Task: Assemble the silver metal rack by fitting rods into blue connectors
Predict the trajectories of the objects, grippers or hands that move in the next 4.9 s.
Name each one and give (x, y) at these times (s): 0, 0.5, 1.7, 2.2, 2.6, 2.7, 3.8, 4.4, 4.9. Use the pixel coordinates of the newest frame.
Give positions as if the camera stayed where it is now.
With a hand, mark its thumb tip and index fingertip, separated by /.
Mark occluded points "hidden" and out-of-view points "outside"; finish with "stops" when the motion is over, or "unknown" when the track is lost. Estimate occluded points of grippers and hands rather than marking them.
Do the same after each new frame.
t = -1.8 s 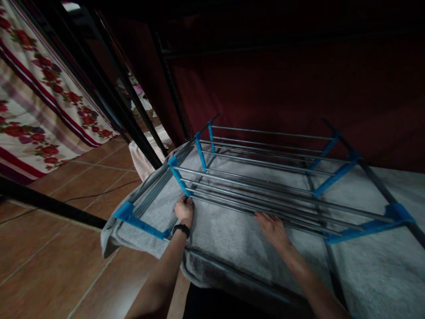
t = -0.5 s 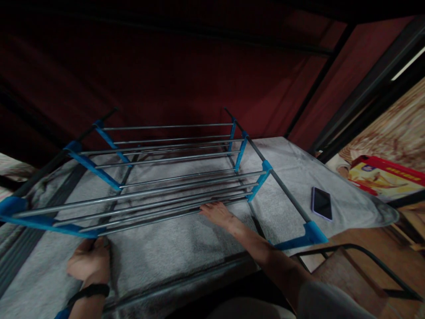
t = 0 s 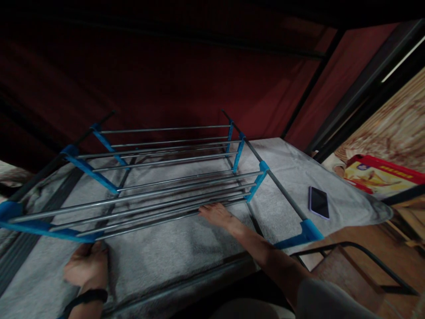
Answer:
silver metal rack with blue connectors: (167, 183) (173, 184) (191, 185) (192, 185) (191, 185) (192, 185) (191, 186) (191, 186) (177, 189)
right hand: (200, 215)/(201, 215) (202, 215)/(202, 214) (209, 214)/(207, 214) (209, 213)/(207, 214) (209, 214)/(207, 213) (209, 214)/(206, 213) (209, 214)/(206, 213) (208, 214)/(206, 216) (205, 213)/(204, 213)

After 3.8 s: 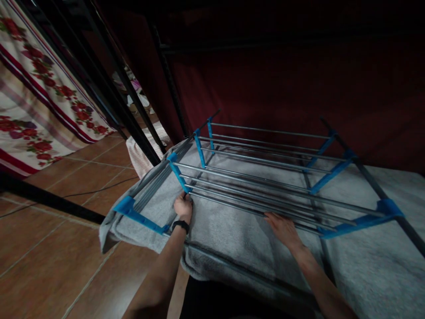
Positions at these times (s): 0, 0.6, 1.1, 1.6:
silver metal rack with blue connectors: (258, 184) (257, 184) (244, 181) (241, 179)

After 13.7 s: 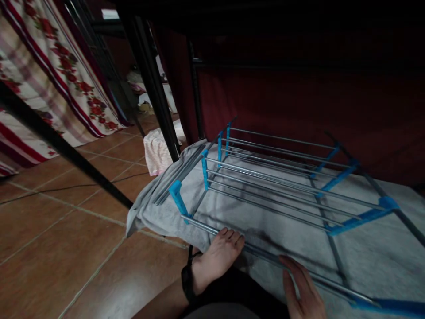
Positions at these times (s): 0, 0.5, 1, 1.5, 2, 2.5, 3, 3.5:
silver metal rack with blue connectors: (269, 193) (269, 193) (269, 193) (260, 184) (260, 184) (260, 184) stops
silver metal rod: (262, 253) (254, 247) (250, 245) (245, 242) (245, 242) (247, 244) stops
right hand: (285, 278)/(278, 263) (232, 238)/(222, 231) (203, 230)/(193, 223) (198, 227)/(190, 224) (194, 226)/(187, 218) (196, 223)/(189, 216) (195, 225)/(188, 216) (198, 223)/(197, 222)

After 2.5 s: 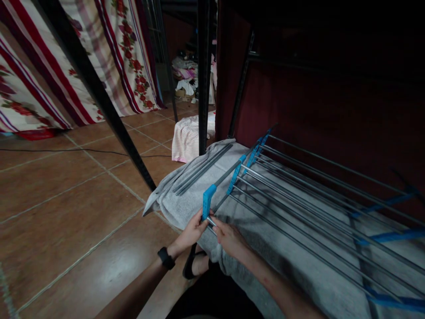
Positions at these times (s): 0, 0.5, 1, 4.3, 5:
silver metal rack with blue connectors: (297, 209) (297, 210) (299, 213) (283, 205) (294, 213)
left hand: (210, 219)/(212, 215) (210, 220)/(214, 215) (209, 220)/(213, 216) (200, 194)/(200, 191) (229, 194)/(232, 190)
right hand: (214, 229)/(207, 217) (213, 230)/(207, 217) (216, 230)/(214, 226) (267, 225)/(262, 216) (260, 215)/(252, 208)

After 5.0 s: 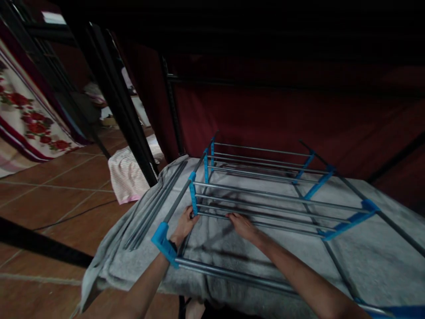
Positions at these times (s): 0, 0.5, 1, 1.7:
silver metal rack with blue connectors: (259, 204) (258, 201) (246, 196) (244, 196)

